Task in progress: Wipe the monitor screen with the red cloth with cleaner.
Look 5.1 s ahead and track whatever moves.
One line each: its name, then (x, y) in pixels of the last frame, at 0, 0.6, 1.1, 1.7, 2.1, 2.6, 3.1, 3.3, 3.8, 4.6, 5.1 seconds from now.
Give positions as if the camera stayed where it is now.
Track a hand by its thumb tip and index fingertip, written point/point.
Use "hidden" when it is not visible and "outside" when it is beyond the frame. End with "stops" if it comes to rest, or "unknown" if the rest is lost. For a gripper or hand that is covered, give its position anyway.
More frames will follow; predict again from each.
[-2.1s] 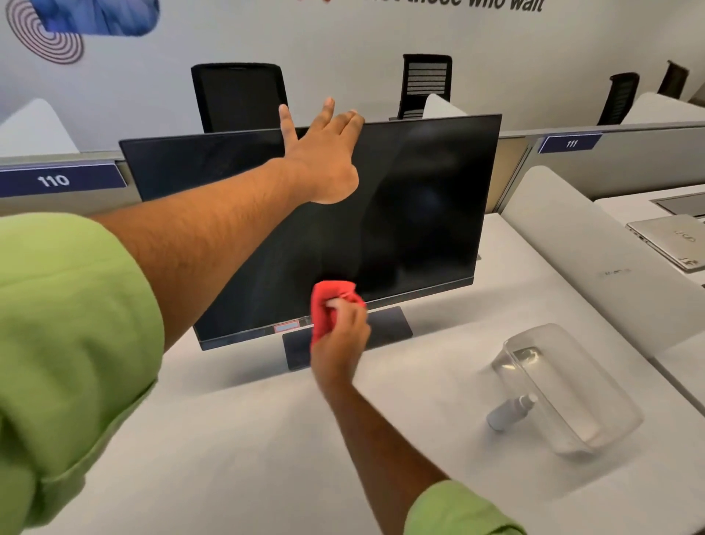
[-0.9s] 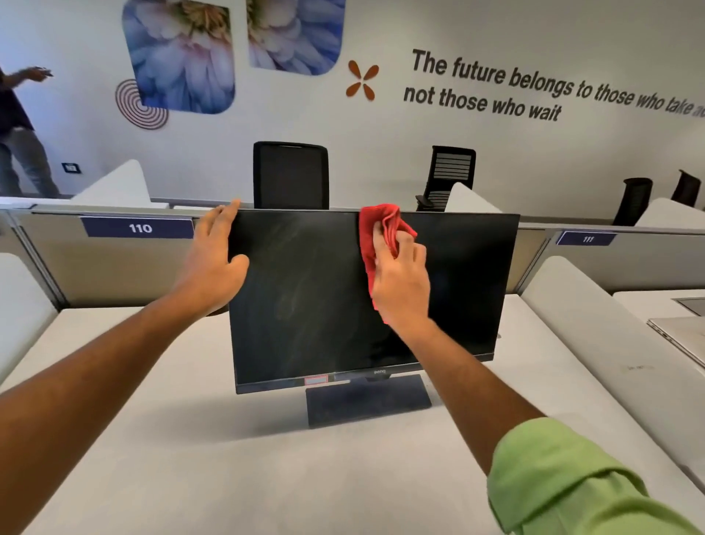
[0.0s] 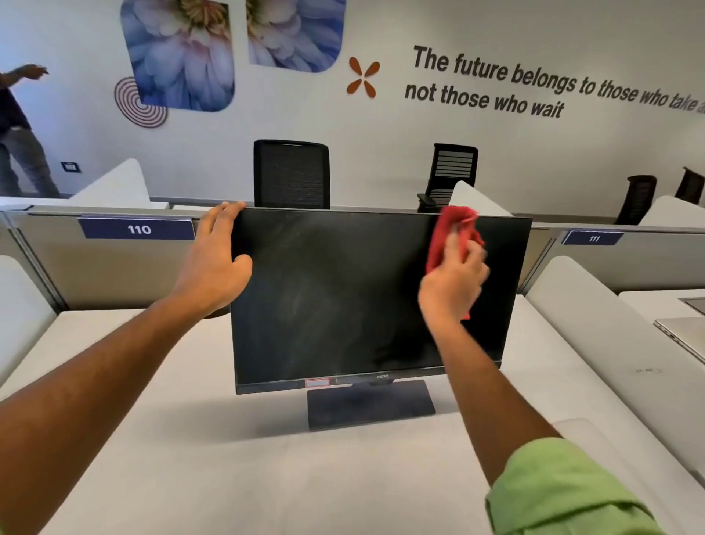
red cloth: (453, 243) (317, 323) (281, 314) (276, 240) (286, 271) (285, 364) (313, 274) (292, 377) (336, 276) (434, 222) (419, 272)
left hand: (243, 255)/(241, 202) (228, 254)/(238, 204) (214, 241)/(232, 204) (207, 229)/(236, 206) (203, 219)/(235, 205) (200, 214)/(230, 208) (201, 220)/(232, 205) (201, 222)/(231, 206) (199, 227)/(230, 204) (266, 239)/(284, 200) (268, 236)/(286, 202)
right hand: (443, 267)/(453, 228) (318, 335)/(287, 318) (279, 321)/(246, 302) (278, 266)/(264, 219) (293, 287)/(275, 254) (284, 378)/(246, 369) (319, 295)/(295, 260) (296, 395)/(259, 390) (341, 299)/(321, 265) (441, 230)/(435, 201) (407, 290)/(414, 262)

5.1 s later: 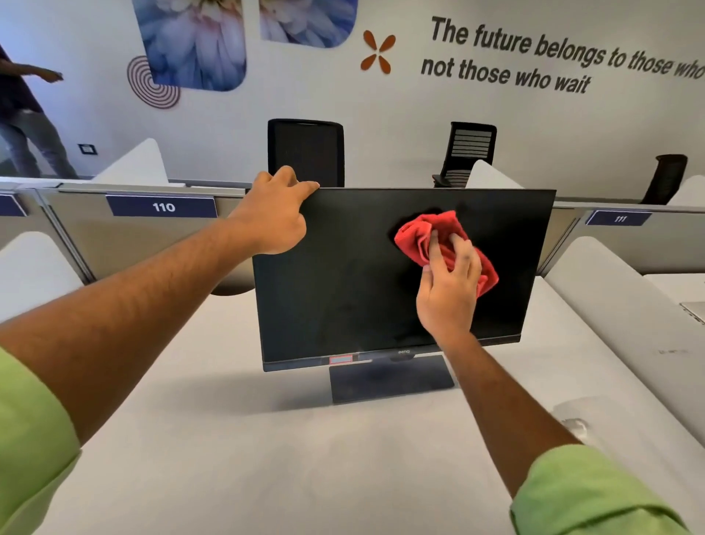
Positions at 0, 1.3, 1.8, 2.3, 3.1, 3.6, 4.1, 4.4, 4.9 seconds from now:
red cloth: (443, 248) (408, 353) (310, 367) (336, 367) (387, 366) (304, 373) (419, 362) (411, 356) (382, 371)
left hand: (295, 210)/(312, 177) (295, 218)/(309, 179) (294, 219)/(307, 181) (299, 218)/(308, 181) (297, 215)/(307, 181) (296, 217)/(307, 182) (295, 238)/(311, 187) (376, 360)/(369, 317) (377, 359)/(370, 348)
right hand: (431, 267)/(438, 238) (409, 347)/(400, 340) (295, 371)/(285, 364) (329, 363)/(325, 359) (385, 377)/(372, 356) (295, 379)/(278, 365) (432, 358)/(419, 334) (420, 347)/(406, 325) (398, 363)/(393, 335)

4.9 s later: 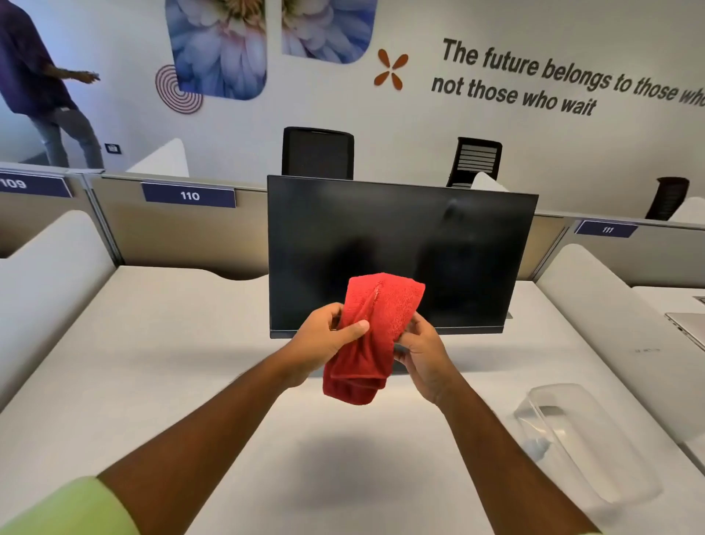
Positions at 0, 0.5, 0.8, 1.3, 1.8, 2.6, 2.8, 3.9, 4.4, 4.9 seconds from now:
red cloth: (372, 334) (344, 322) (355, 318) (365, 328) (355, 325) (365, 306) (372, 285) (443, 199) (318, 233) (432, 217)
left hand: (368, 319)/(363, 314) (357, 293)/(365, 286) (332, 287)/(324, 265) (349, 329)/(344, 325) (336, 302)/(331, 296) (365, 289)/(366, 279) (361, 279)/(357, 258) (297, 192)/(298, 168) (287, 195)/(289, 171) (289, 195)/(290, 170)
right hand: (387, 331)/(384, 308) (365, 317)/(371, 260) (371, 300)/(370, 286) (380, 290)/(400, 271) (380, 320)/(380, 313) (365, 304)/(366, 279) (376, 285)/(382, 261) (438, 226)/(450, 190) (331, 255)/(310, 233) (431, 248)/(431, 209)

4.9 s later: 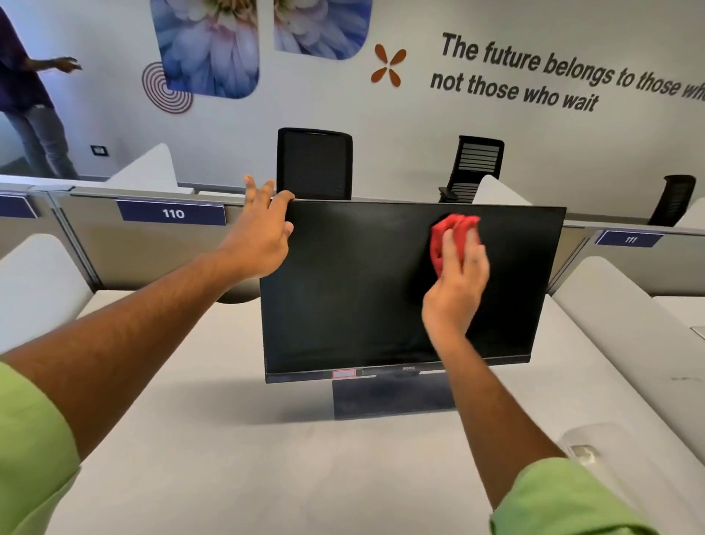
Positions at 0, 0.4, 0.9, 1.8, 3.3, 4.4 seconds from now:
red cloth: (453, 242) (371, 350) (398, 220) (315, 213) (305, 346) (446, 356)
left hand: (287, 222)/(287, 191) (280, 224)/(281, 191) (292, 220)/(295, 190) (281, 189)/(286, 175) (281, 184)/(301, 199) (304, 206)/(302, 200)
right hand: (452, 278)/(452, 233) (366, 376)/(352, 348) (404, 247)/(397, 209) (325, 247)/(308, 207) (307, 355)/(282, 350) (436, 372)/(450, 351)

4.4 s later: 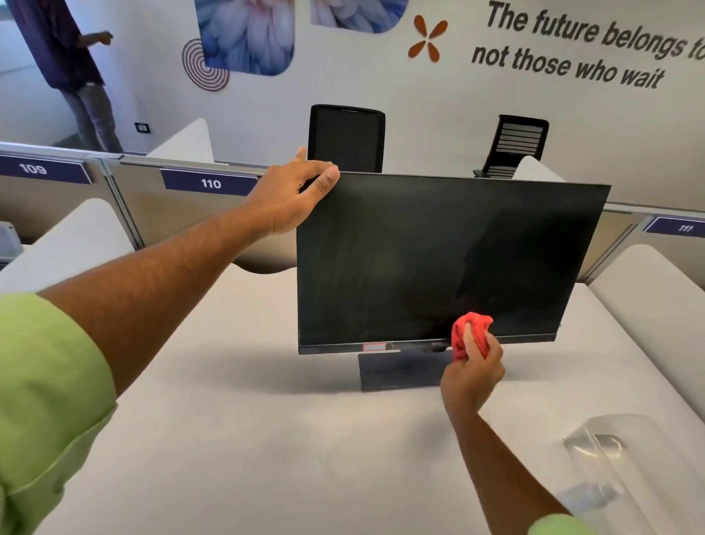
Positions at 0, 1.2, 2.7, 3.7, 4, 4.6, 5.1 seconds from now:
red cloth: (470, 334) (390, 330) (579, 205) (586, 190) (485, 311) (587, 191) (518, 342)
left hand: (337, 172)/(334, 168) (423, 203)/(397, 169) (414, 187)/(404, 167) (411, 192)/(403, 166) (412, 193)/(405, 166) stops
right hand: (459, 349)/(474, 330) (397, 351)/(386, 327) (552, 229)/(579, 192) (582, 221)/(574, 186) (489, 333)/(479, 311) (598, 211)/(580, 194) (506, 357)/(510, 348)

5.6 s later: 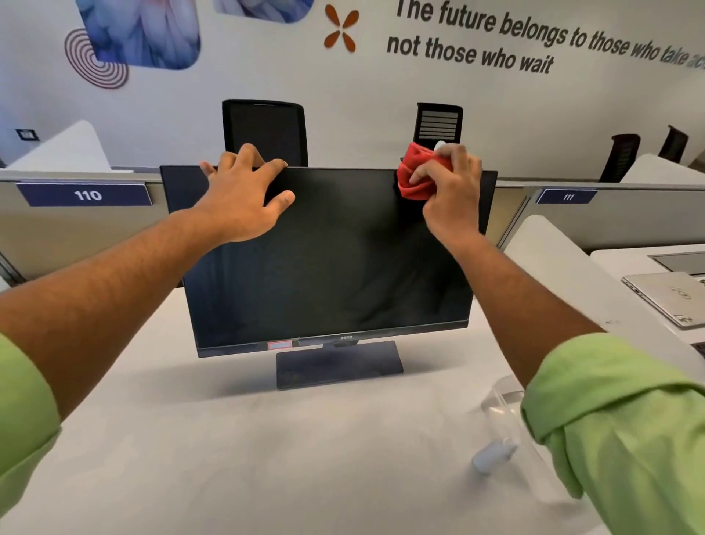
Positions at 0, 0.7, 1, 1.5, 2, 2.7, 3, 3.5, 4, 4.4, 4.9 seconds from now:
red cloth: (422, 173) (383, 239) (362, 209) (340, 233) (318, 328) (290, 302) (294, 333) (260, 168) (228, 301) (215, 209) (240, 341)
left hand: (290, 192)/(283, 162) (290, 193)/(283, 161) (289, 192)/(282, 160) (291, 191)/(284, 160) (287, 184)/(283, 162) (282, 180)/(280, 165) (240, 179)/(242, 155) (210, 170)/(219, 160) (193, 175)/(219, 160) (207, 144)/(207, 176) (215, 168)/(219, 170)
right hand: (429, 198)/(416, 180) (403, 252)/(381, 245) (380, 224)/(358, 212) (356, 245)/(334, 237) (319, 344)/(298, 333) (298, 311)/(275, 304) (305, 360)/(276, 334) (285, 195)/(252, 170) (254, 307)/(222, 305) (229, 237)/(190, 197) (260, 369)/(220, 356)

